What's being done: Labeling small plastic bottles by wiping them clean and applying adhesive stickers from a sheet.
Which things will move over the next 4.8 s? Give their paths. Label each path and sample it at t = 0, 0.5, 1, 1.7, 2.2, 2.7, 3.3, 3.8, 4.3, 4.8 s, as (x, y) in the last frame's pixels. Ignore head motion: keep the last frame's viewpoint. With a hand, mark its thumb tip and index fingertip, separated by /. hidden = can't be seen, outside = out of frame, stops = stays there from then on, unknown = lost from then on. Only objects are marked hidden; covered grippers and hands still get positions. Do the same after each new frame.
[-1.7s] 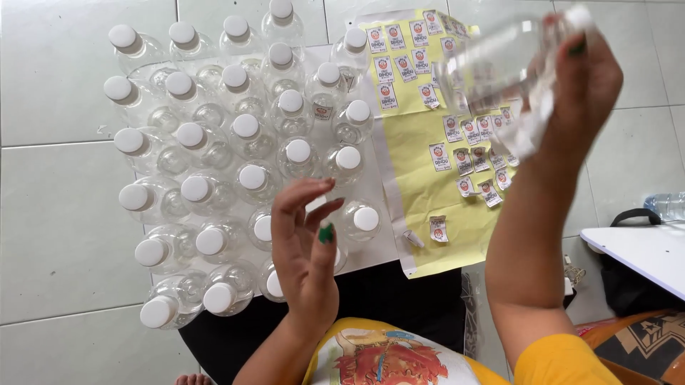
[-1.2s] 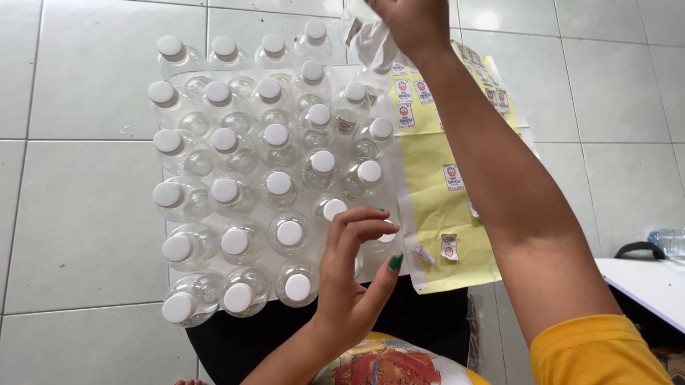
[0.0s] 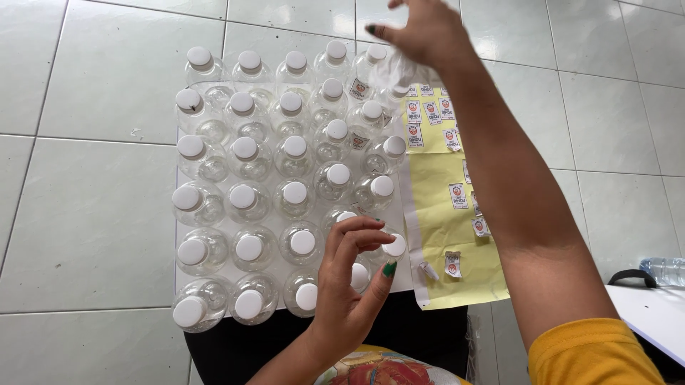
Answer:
clear plastic bottle with white cap: (333, 64) (331, 63) (331, 55) (455, 185) (434, 201) (445, 211) (449, 222) (452, 233) (449, 226) (445, 216)
crumpled white tissue: (407, 71) (363, 90) (360, 78) (575, 169) (486, 216) (456, 281) (462, 276) (495, 266) (484, 302) (457, 286)
left hand: (394, 269)/(392, 241) (389, 268)/(387, 239) (387, 266)/(385, 240) (375, 215)/(384, 155) (407, 192)/(417, 161) (426, 204)/(427, 168) (436, 217)/(436, 180) (438, 228)/(439, 187) (434, 223)/(437, 183) (438, 222)/(432, 170)
right hand: (364, 38)/(399, 19) (344, 70)/(336, 39) (341, 47)/(342, 22) (508, 122)/(467, 103) (484, 158)/(497, 139) (454, 252)/(455, 256) (461, 246)/(466, 250) (484, 229)/(498, 219) (475, 269)/(479, 269) (450, 259)/(455, 255)

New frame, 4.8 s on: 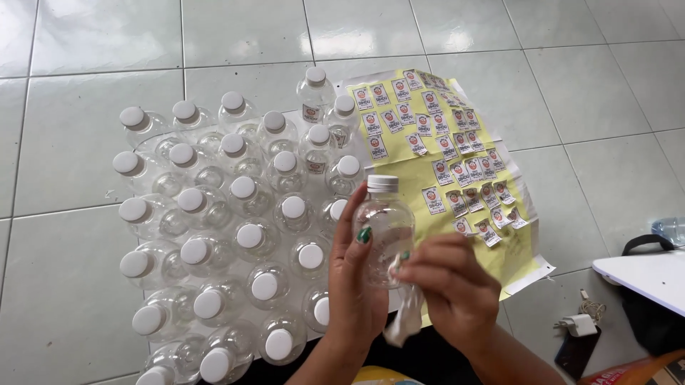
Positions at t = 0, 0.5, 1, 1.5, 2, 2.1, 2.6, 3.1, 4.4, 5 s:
crumpled white tissue: (406, 303) (407, 314) (405, 290) (427, 248) (427, 260) (424, 281) (414, 268) (413, 267) (416, 269) (412, 285)
left hand: (371, 242)/(367, 187) (369, 242)/(364, 188) (349, 219)/(361, 188) (352, 222)/(367, 189) (354, 226)/(367, 191) (356, 225)/(367, 187) (367, 245)/(362, 195) (359, 234)/(368, 191) (351, 238)/(366, 194) (363, 244)/(372, 198)
right hand: (397, 275)/(398, 272) (397, 285)/(400, 285) (400, 239)/(394, 247) (424, 206)/(417, 216) (422, 207)/(418, 217) (415, 224)/(410, 233) (405, 233)/(404, 236) (403, 224)/(402, 229) (413, 230)/(414, 234) (408, 243)/(409, 249)

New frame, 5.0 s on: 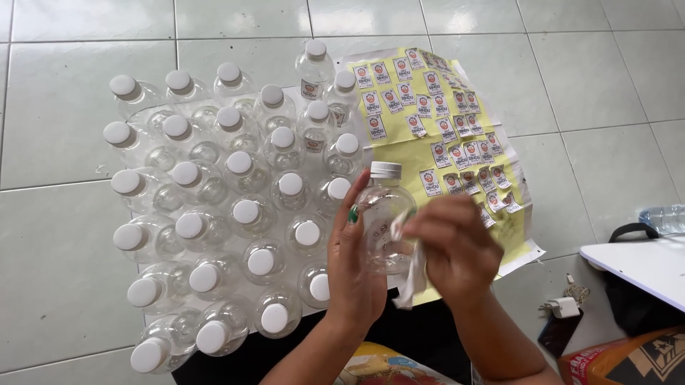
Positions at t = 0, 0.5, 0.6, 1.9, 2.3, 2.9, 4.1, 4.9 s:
clear plastic bottle with white cap: (385, 221) (383, 215) (385, 216) (351, 228) (346, 225) (335, 237) stops
crumpled white tissue: (411, 262) (421, 239) (408, 268) (472, 240) (463, 237) stops
left hand: (363, 221)/(371, 176) (370, 217)/(365, 169) (370, 218)/(369, 170) (317, 227)/(335, 182) (314, 226)/(329, 181) (302, 234)/(322, 194) stops
right hand: (408, 221)/(408, 226) (417, 210)/(417, 216) (398, 233)/(400, 236) (475, 223)/(483, 211) (469, 205)/(468, 195) (444, 79)/(440, 71) stops

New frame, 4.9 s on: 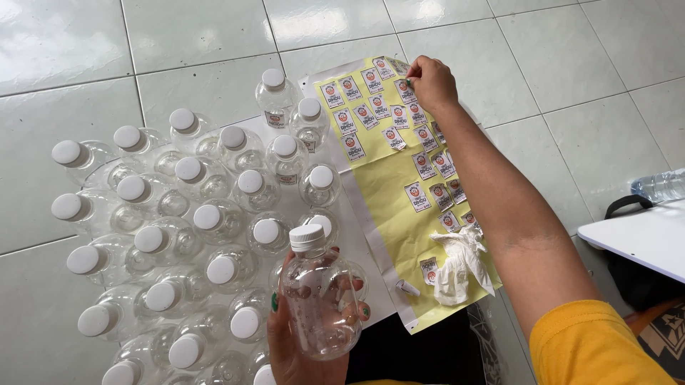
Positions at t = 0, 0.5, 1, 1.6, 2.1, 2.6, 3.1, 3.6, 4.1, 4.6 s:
clear plastic bottle with white cap: (320, 296) (318, 297) (317, 299) (317, 298) (318, 299) (319, 302) (319, 302) (322, 301) (333, 295) (352, 299)
white sticker with orange logo: (406, 90) (404, 92) (406, 91) (407, 90) (409, 90) (408, 91) (406, 92) (408, 94) (390, 123) outside
left hand: (284, 301)/(298, 245) (282, 301)/(298, 244) (281, 302)/(296, 244) (279, 307)/(296, 245) (280, 305)/(297, 242) (280, 309)/(296, 245) (280, 311)/(297, 245) (280, 309)/(300, 243) (292, 309)/(310, 236) (315, 315)/(326, 240)
right hand: (412, 82)/(412, 82) (412, 83)/(411, 81) (416, 83)/(414, 82) (416, 82)/(416, 81) (416, 80)/(416, 82) (421, 95)/(424, 69) (423, 92)/(423, 68) (413, 93)/(422, 70) (409, 111)/(414, 91) (424, 340)/(437, 290)

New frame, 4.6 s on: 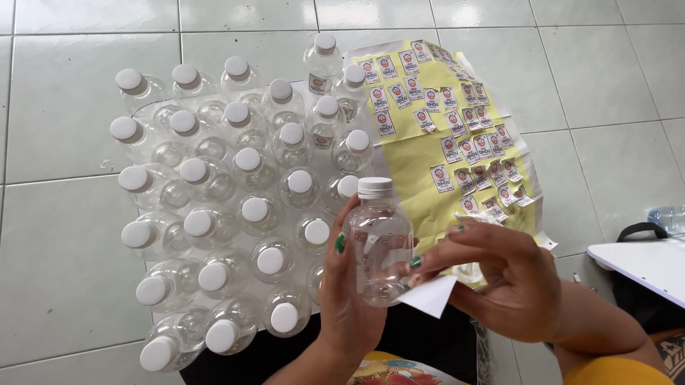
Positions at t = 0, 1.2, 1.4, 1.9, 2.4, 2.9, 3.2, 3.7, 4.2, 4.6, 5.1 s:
clear plastic bottle with white cap: (380, 245) (380, 245) (376, 229) (367, 190) (363, 187) (359, 189) (358, 191) (353, 194) (364, 200) (372, 207) (344, 208)
crumpled white tissue: (478, 222) (478, 222) (478, 222) (478, 222) (478, 222) (478, 222) (478, 222) hidden hidden hidden (471, 242)
white sticker with orange logo: (428, 295) (429, 292) (421, 266) (400, 207) (395, 209) (396, 212) (399, 214) (391, 217) (389, 225) (391, 227) (359, 225)
left hand: (349, 247)/(359, 193) (347, 247)/(357, 193) (345, 236)/(355, 184) (331, 197)/(352, 167) (330, 195)/(346, 171) (330, 200)/(341, 176) (332, 204)/(340, 177) (329, 208)/(336, 182) (330, 207)/(351, 175) (336, 214)/(353, 182) (311, 218)/(330, 184)
right hand: (442, 291)/(467, 237) (434, 301)/(462, 245) (417, 275)/(448, 214) (394, 223)/(425, 155) (389, 222)/(420, 151) (389, 228)/(422, 161) (389, 233)/(423, 169) (376, 238)/(423, 185) (380, 250)/(417, 125) (418, 211)/(403, 136) (466, 235)/(482, 210)

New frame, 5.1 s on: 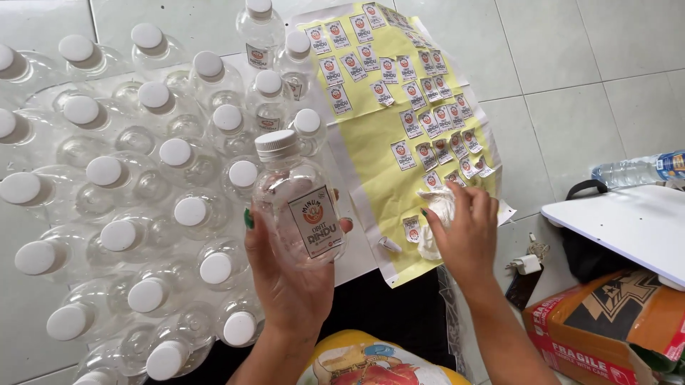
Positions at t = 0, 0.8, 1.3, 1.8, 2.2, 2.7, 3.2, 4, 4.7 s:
clear plastic bottle with white cap: (298, 203) (343, 228) (342, 226) (340, 229) (332, 226) (339, 234) (337, 236) stops
crumpled white tissue: (437, 222) (375, 271) (377, 205) (371, 262) (368, 276) (375, 269) (387, 291) (387, 297) (384, 268)
white sticker with orange logo: (316, 221) (360, 251) (366, 246) (366, 257) (352, 241) (359, 256) (367, 260) (362, 264) (363, 267)
left hand: (257, 220)/(280, 175) (313, 243)/(336, 180) (322, 244)/(322, 180) (321, 244)/(316, 180) (294, 241)/(320, 190) (306, 248)/(326, 189) (317, 255)/(313, 185) (302, 252)/(323, 188) (307, 265)/(314, 189)
right hand: (431, 214)/(446, 187) (372, 251)/(373, 251) (386, 208)/(387, 212) (370, 227)/(374, 233) (366, 248)/(366, 255) (375, 223)/(378, 228) (383, 260)/(387, 268) (379, 263)/(382, 269) (386, 236)/(391, 246)

